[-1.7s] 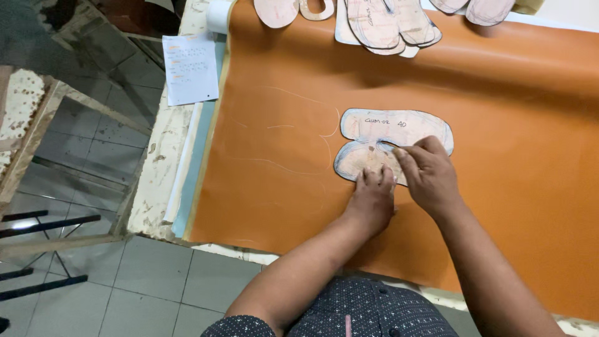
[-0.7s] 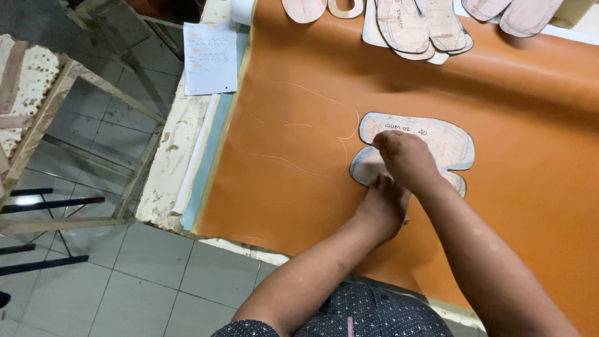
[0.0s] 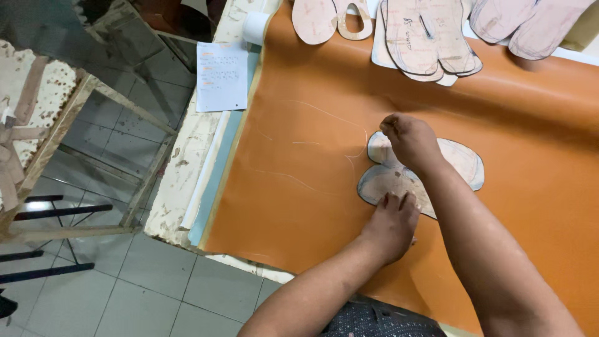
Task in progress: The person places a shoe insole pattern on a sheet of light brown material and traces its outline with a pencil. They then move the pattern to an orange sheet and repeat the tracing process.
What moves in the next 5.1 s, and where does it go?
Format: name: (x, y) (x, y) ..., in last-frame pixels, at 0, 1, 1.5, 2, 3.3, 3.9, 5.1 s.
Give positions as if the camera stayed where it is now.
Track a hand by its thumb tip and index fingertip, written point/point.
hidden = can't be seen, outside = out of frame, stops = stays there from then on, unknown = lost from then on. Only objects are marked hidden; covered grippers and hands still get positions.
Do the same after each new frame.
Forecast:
double insole cardboard pattern marked 40: (420, 175) (420, 175) (420, 175) (420, 175) (420, 175) (415, 177) (303, 157)
thin yellow pencil: hidden (451, 187) hidden hidden (415, 170) (459, 207) (496, 185)
left hand: (412, 240)/(412, 203) (401, 236)/(407, 200) (408, 207)/(401, 201) (399, 157)/(399, 187) (389, 205)/(397, 201) (360, 179)/(348, 167) (274, 185)/(268, 188)
right hand: (384, 127)/(386, 124) (453, 187)/(454, 185) (455, 225)/(458, 223) (375, 204)/(374, 197) (424, 165)/(427, 163) (469, 199)/(456, 204) (482, 176)/(488, 177)

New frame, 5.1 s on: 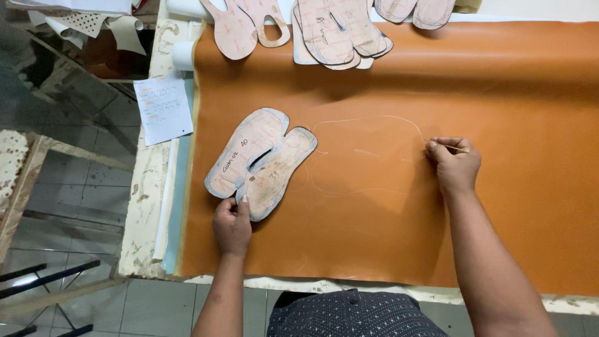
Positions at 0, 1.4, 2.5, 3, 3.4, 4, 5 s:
double insole cardboard pattern marked 40: (261, 164) (257, 164) (214, 160) (215, 160) (216, 160) (325, 167) (389, 183)
thin yellow pencil: (448, 146) (452, 191) (344, 146) (342, 172) (351, 168) hidden hidden
left hand: (246, 198)/(241, 202) (238, 198)/(239, 202) (219, 200)/(213, 207) (219, 201)/(213, 207) (221, 200)/(214, 206) (291, 201)/(294, 202) (203, 120)/(196, 107)
right hand: (434, 142)/(440, 141) (436, 185)/(437, 186) (336, 145)/(338, 146) (332, 172)/(334, 171) (346, 166)/(343, 170) (391, 170)/(389, 164) (440, 187)/(442, 195)

